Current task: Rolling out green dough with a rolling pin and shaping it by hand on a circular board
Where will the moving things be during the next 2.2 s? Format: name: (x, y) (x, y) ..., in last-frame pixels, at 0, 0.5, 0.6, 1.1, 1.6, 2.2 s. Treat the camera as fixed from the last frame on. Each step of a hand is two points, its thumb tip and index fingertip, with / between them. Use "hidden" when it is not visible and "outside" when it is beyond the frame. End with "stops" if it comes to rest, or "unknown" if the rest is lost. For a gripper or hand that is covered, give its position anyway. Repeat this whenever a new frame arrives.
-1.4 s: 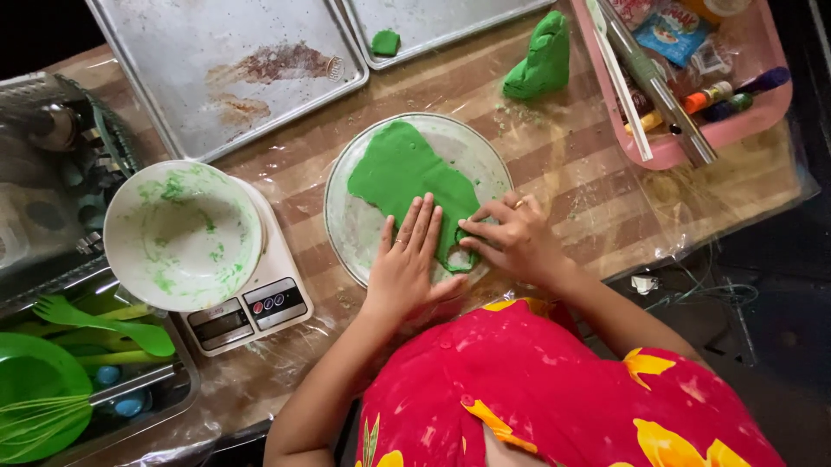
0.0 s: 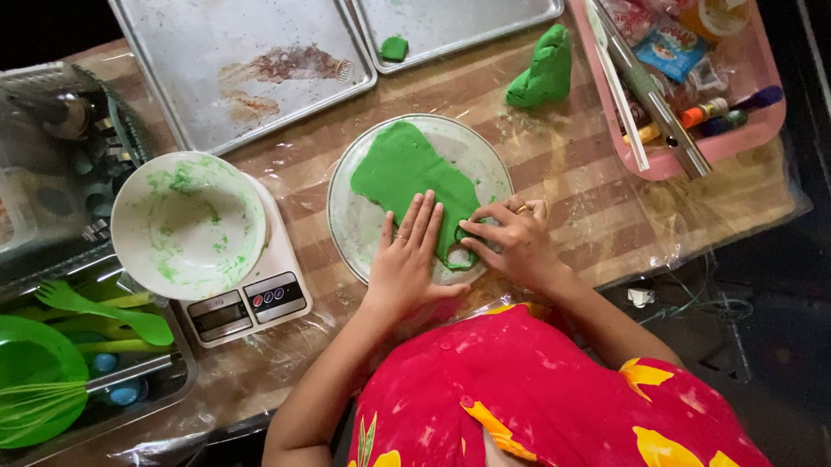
small round metal cookie cutter: (467, 233) (469, 234) (470, 233) (470, 232) (469, 235) (521, 204)
right hand: (468, 240)/(463, 228) (464, 238)/(467, 225) (464, 241)/(467, 226) (465, 237)/(465, 224) (468, 244)/(466, 225) (511, 209)/(515, 186)

